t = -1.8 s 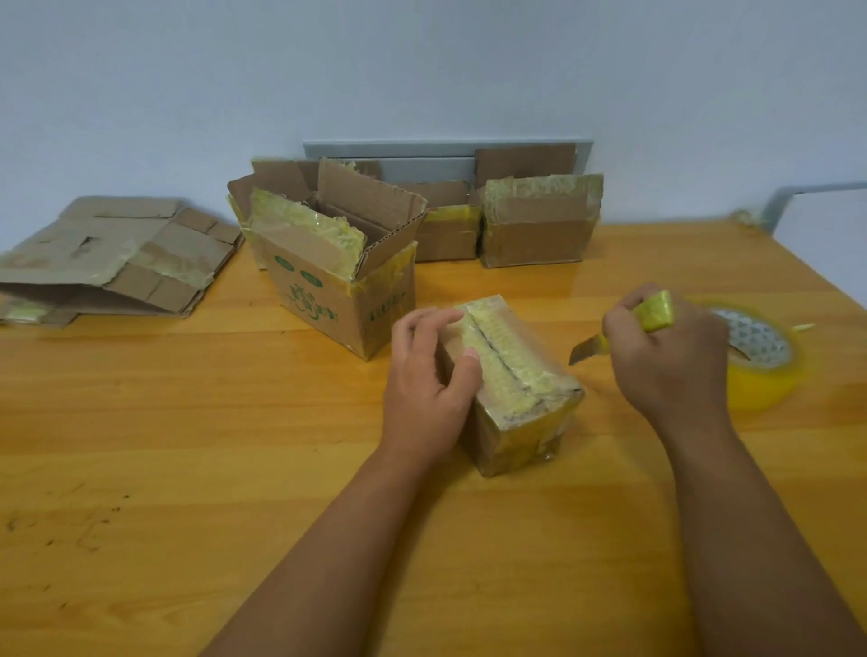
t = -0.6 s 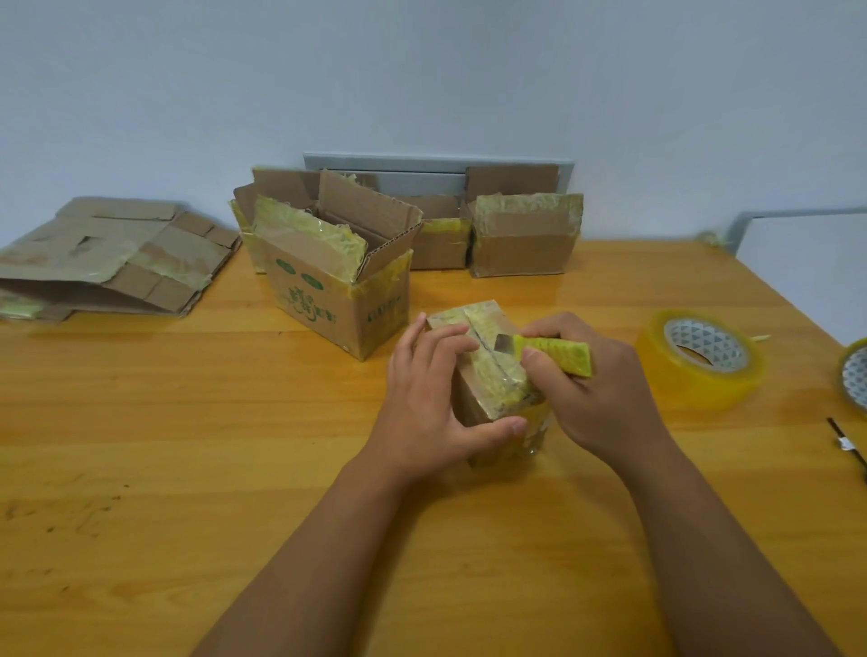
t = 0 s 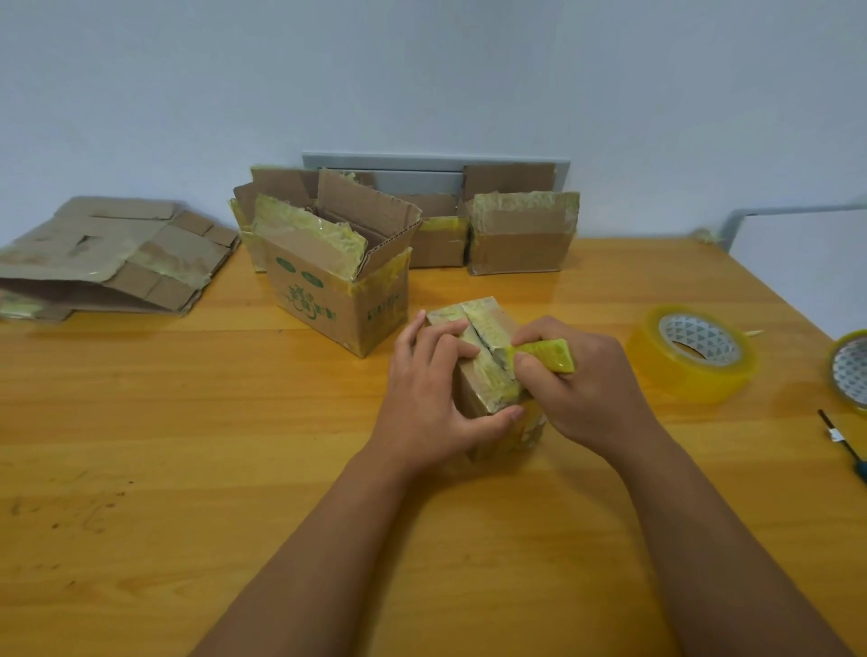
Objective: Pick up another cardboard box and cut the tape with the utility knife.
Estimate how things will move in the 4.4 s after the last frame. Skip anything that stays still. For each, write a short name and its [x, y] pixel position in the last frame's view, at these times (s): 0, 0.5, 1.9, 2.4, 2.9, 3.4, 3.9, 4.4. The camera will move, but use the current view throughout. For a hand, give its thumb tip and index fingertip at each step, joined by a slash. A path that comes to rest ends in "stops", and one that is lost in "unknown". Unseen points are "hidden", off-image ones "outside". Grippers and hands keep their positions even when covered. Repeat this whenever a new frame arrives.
small taped cardboard box with white label: [489, 378] [492, 379] [494, 378] [493, 377] [494, 377] [504, 376] [500, 377] [507, 384]
yellow utility knife: [538, 356] [556, 365] [581, 394] [565, 382] [579, 391] [617, 360] [572, 373] [603, 358]
left hand: [520, 408]/[474, 355] [519, 405]/[472, 355] [518, 408]/[474, 354] [518, 407]/[475, 353] [519, 407]/[474, 354] [531, 402]/[499, 355] [547, 413]/[508, 380] [563, 426]/[522, 374]
right hand: [522, 352]/[511, 352] [543, 361]/[526, 358] [568, 383]/[547, 377] [550, 374]/[532, 366] [566, 383]/[547, 378] [601, 344]/[599, 331] [563, 364]/[555, 343] [593, 345]/[594, 330]

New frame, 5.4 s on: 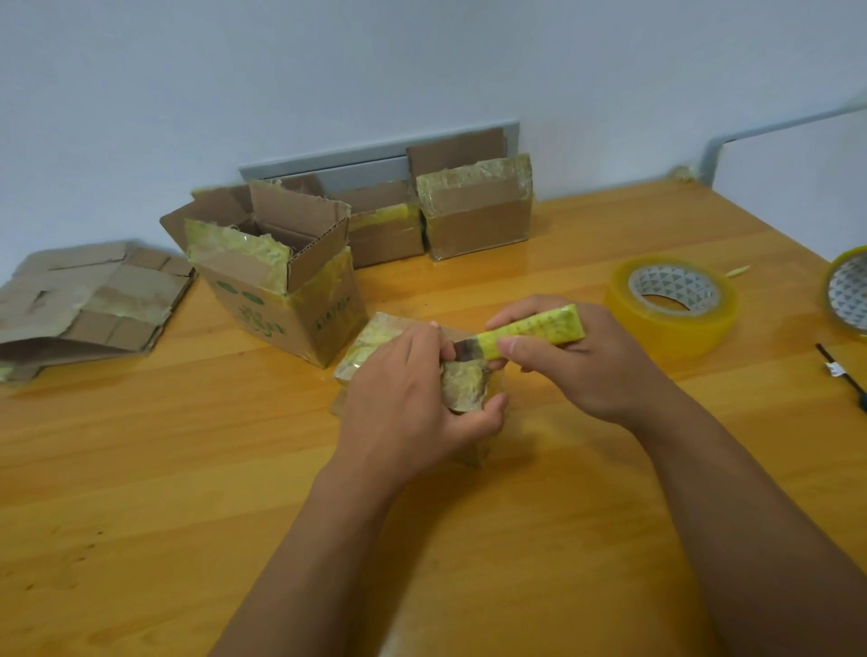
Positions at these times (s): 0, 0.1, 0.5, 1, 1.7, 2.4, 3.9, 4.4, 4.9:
small taped cardboard box with white label: [423, 382] [422, 382] [421, 382] [423, 371] [429, 367] [434, 363] [433, 361] [435, 360] [485, 384]
yellow utility knife: [522, 335] [518, 334] [512, 338] [575, 298] [564, 349] [569, 347] [577, 367] [597, 374] [560, 355]
left hand: [507, 397]/[447, 361] [508, 395]/[449, 362] [506, 395]/[448, 364] [522, 363]/[457, 343] [520, 374]/[478, 339] [508, 373]/[480, 324] [507, 369]/[474, 319] [509, 370]/[477, 319] [502, 408]/[489, 384]
right hand: [498, 338]/[484, 332] [497, 340]/[480, 336] [486, 347]/[473, 346] [561, 292]/[550, 282] [547, 335]/[539, 330] [548, 334]/[549, 331] [558, 356]/[559, 349] [584, 364]/[579, 356] [549, 344]/[549, 324]

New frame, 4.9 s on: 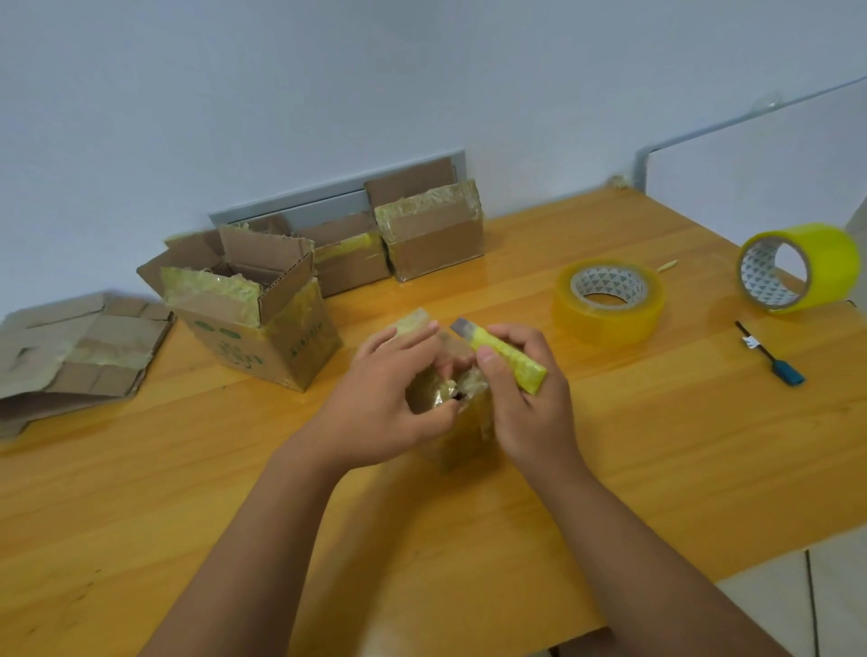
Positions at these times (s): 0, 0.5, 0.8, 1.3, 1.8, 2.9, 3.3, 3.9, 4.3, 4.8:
small taped cardboard box with white label: [440, 386] [417, 401] [391, 420] [393, 421] [388, 420] [390, 421] [390, 420] [397, 434] [399, 434] [395, 428]
yellow utility knife: [500, 354] [516, 355] [526, 351] [480, 370] [508, 377] [496, 371] [495, 370] [487, 352] [485, 344] [512, 339]
left hand: [456, 406]/[445, 387] [440, 380]/[393, 377] [344, 397]/[415, 355] [405, 387]/[418, 349] [400, 366]/[409, 353] [394, 360]/[409, 354] [394, 362]/[409, 355] [396, 375]/[415, 366] [401, 371]/[419, 362] [398, 324]/[407, 330]
right hand: [490, 345]/[488, 328] [508, 346]/[505, 328] [519, 341]/[517, 326] [466, 360]/[459, 349] [477, 365]/[472, 371] [479, 366]/[484, 364] [477, 367]/[478, 361] [476, 346]/[474, 347] [471, 339]/[469, 341] [501, 330]/[502, 328]

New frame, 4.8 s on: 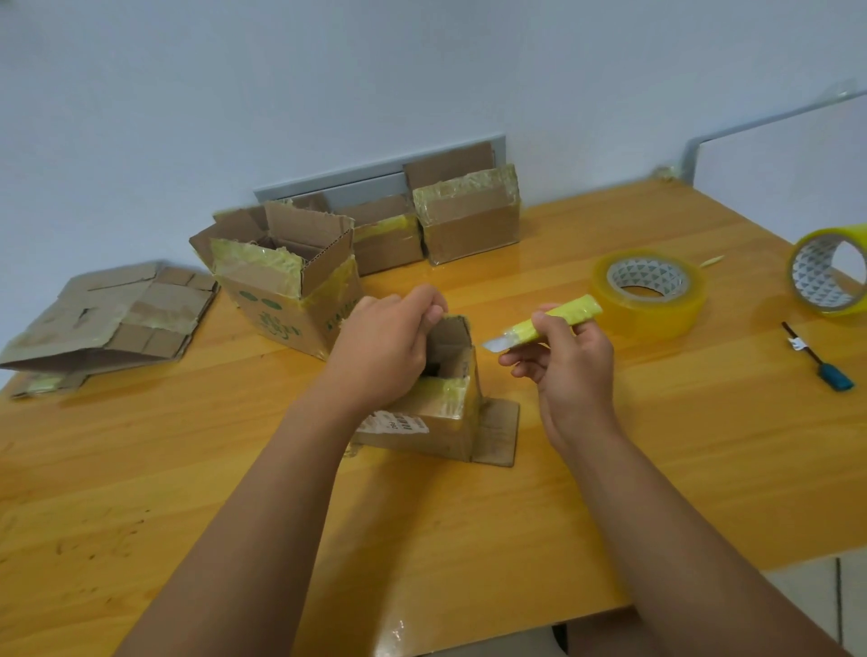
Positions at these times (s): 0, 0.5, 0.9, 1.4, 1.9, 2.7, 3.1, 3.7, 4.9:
small taped cardboard box with white label: [424, 402] [422, 398] [418, 399] [422, 394] [418, 394] [414, 396] [424, 392] [449, 407] [440, 398]
yellow utility knife: [545, 324] [526, 332] [532, 328] [525, 368] [524, 381] [524, 389] [493, 353] [535, 319] [551, 309]
left hand: [432, 303]/[441, 309] [456, 338]/[449, 316] [481, 427]/[444, 387] [483, 422]/[443, 376] [483, 421]/[443, 375] [484, 419]/[445, 363] [487, 425]/[444, 371] [451, 389]/[432, 389] [447, 372]/[474, 340]
right hand: [534, 315]/[535, 313] [512, 324]/[516, 320] [520, 321]/[519, 313] [513, 363]/[501, 356] [507, 375]/[500, 359] [512, 384]/[496, 374] [470, 354]/[476, 296] [520, 315]/[518, 270] [533, 303]/[531, 307]

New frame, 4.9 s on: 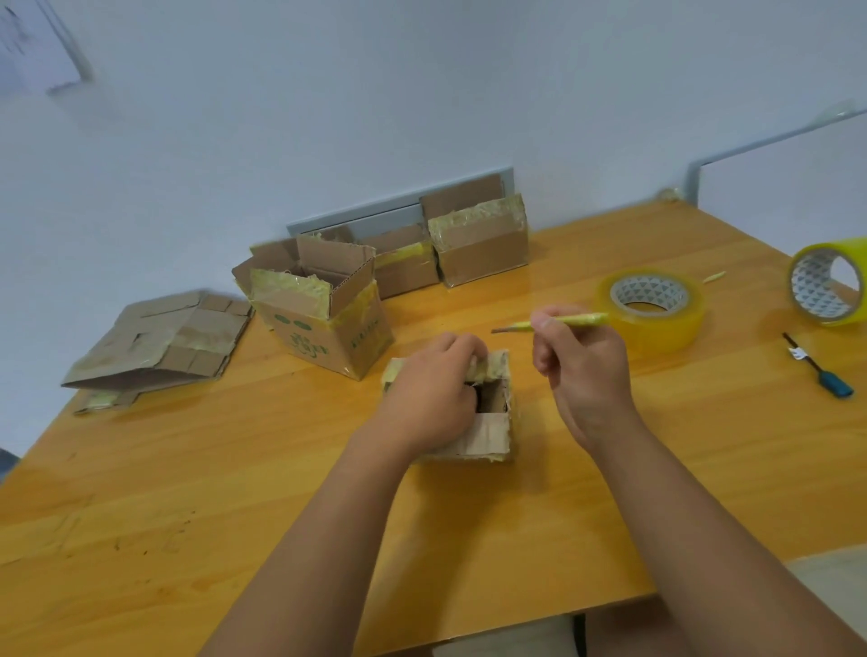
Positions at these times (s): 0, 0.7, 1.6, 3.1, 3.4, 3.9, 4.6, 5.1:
small taped cardboard box with white label: [454, 406] [444, 398] [447, 395] [430, 390] [428, 387] [432, 412] [398, 428] [386, 454]
yellow utility knife: [550, 322] [532, 354] [546, 340] [476, 335] [483, 327] [502, 350] [490, 388] [449, 418]
left hand: [460, 382]/[484, 353] [459, 351]/[468, 340] [459, 321]/[455, 304] [433, 380]/[376, 327] [408, 382]/[360, 323] [394, 406]/[363, 351] [303, 403]/[340, 412] [343, 449]/[328, 402]
right hand: [533, 317]/[532, 321] [507, 350]/[506, 350] [527, 329]/[523, 302] [442, 376]/[456, 326] [442, 375]/[468, 324] [453, 389]/[476, 344] [436, 401]/[475, 385] [421, 465]/[434, 427]

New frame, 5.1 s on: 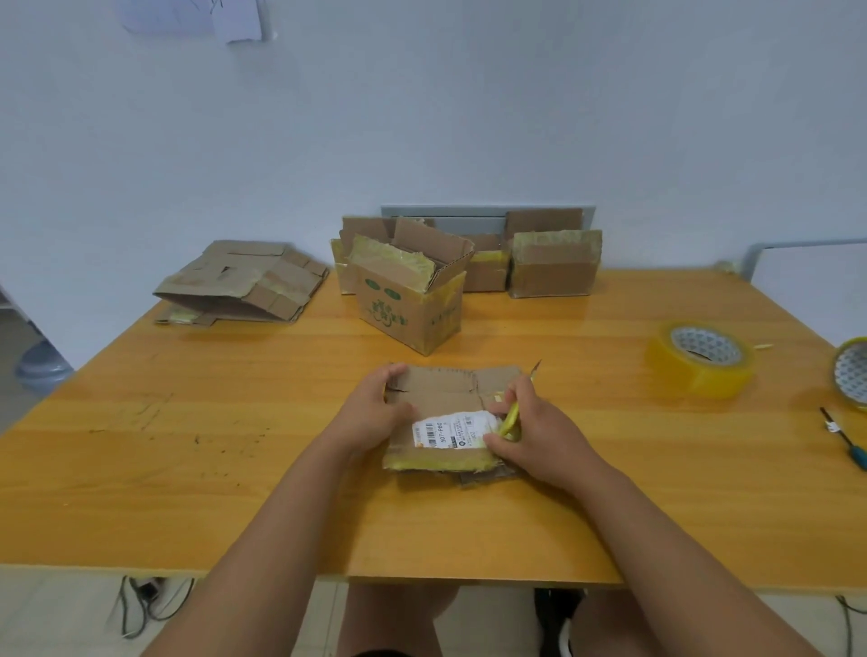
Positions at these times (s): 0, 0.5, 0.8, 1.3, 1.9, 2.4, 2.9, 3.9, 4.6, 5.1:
small taped cardboard box with white label: [454, 421] [452, 423] [455, 423] [457, 425] [464, 422] [448, 420] [439, 420] [253, 348] [246, 261] [254, 285]
yellow utility knife: [518, 404] [505, 389] [495, 399] [523, 396] [548, 375] [550, 395] [552, 414] [552, 414] hidden hidden
left hand: [416, 408]/[406, 366] [460, 422]/[440, 386] [469, 432]/[442, 384] [495, 451]/[447, 386] [494, 447]/[442, 384] [472, 444]/[428, 385] [470, 443]/[427, 386] [248, 397]/[194, 346] [229, 283]/[217, 258] [248, 297]/[229, 285]
right hand: [484, 438]/[506, 406] [484, 411]/[491, 393] [477, 416]/[484, 382] [486, 415]/[504, 386] [558, 406]/[557, 389] [510, 399]/[521, 383] [465, 406]/[467, 390] [287, 360]/[302, 319] [268, 287]/[282, 259] [271, 298]/[282, 280]

